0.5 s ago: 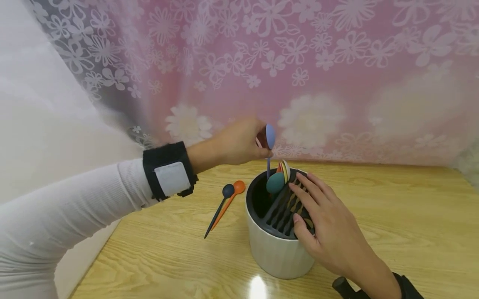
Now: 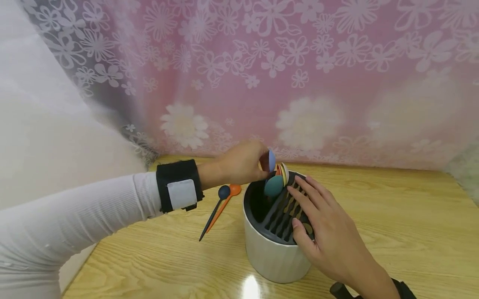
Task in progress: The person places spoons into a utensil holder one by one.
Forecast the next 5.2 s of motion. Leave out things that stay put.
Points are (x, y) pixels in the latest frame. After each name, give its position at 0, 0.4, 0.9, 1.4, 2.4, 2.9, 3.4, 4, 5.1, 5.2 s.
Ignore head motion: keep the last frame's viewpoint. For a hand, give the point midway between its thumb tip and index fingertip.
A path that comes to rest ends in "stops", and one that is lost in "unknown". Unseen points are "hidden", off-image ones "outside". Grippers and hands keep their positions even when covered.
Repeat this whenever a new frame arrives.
lavender plastic spoon: (272, 161) (273, 173) stops
navy plastic spoon: (224, 194) (224, 194) (224, 194) (224, 194) (234, 189) (242, 168) (251, 115) (271, 129) (272, 166) (272, 166)
left hand: (272, 174) (271, 175) (242, 172) (223, 206) (227, 196) (240, 182) (252, 143) (270, 149) (263, 176) (260, 174)

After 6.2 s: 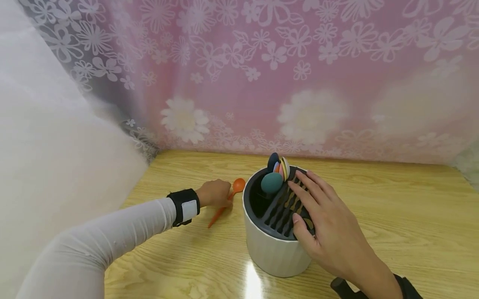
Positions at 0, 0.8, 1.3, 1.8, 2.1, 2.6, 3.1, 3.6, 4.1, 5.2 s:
orange plastic spoon: (238, 186) (235, 181) (237, 172) (244, 167) (250, 158) (256, 118) (262, 114) (261, 119) (266, 131) (264, 153)
left hand: (231, 201) (223, 195) (229, 187) (237, 183) (245, 174) (265, 136) (275, 133) (273, 138) (276, 148) (265, 171)

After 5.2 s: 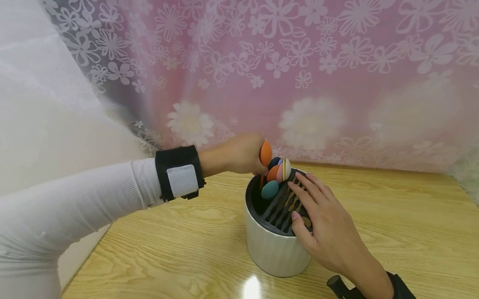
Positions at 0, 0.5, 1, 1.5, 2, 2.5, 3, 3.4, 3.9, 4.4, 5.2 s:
navy plastic spoon: (274, 162) (274, 162) (274, 162) (274, 162) (274, 162) (262, 152) (257, 144) (258, 138) (261, 129) (261, 124) (259, 131)
orange plastic spoon: (266, 154) (267, 174) (268, 174) (268, 174) (268, 174) (264, 163) (262, 152) (264, 144) (265, 134) (265, 128) (265, 133)
white utensil holder with dark slotted top: (279, 224) (279, 224) (279, 224) (279, 224) (281, 224) (275, 212) (276, 199) (280, 187) (280, 173) (279, 167) (279, 164)
left hand: (266, 171) (263, 174) (271, 158) (286, 147) (271, 179) (268, 171) (264, 160) (266, 151) (269, 143) (268, 139) (264, 136)
right hand: (294, 198) (295, 197) (294, 198) (294, 198) (296, 196) (291, 185) (295, 166) (305, 154) (303, 140) (302, 135) (287, 157)

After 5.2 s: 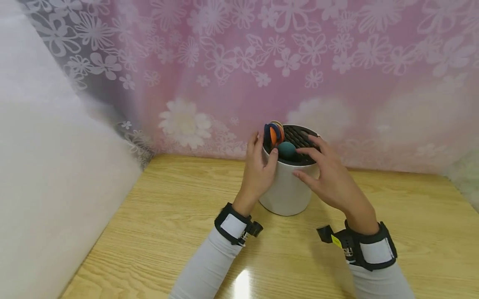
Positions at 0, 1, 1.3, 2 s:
navy plastic spoon: (268, 135) (262, 142) (270, 142) (275, 142)
orange plastic spoon: (273, 136) (271, 139) (280, 141) (285, 141)
white utensil holder with dark slotted top: (289, 170) (277, 164) (282, 163) (283, 162)
left hand: (272, 140) (264, 138) (269, 147) (268, 155)
right hand: (299, 163) (299, 151) (303, 153) (305, 159)

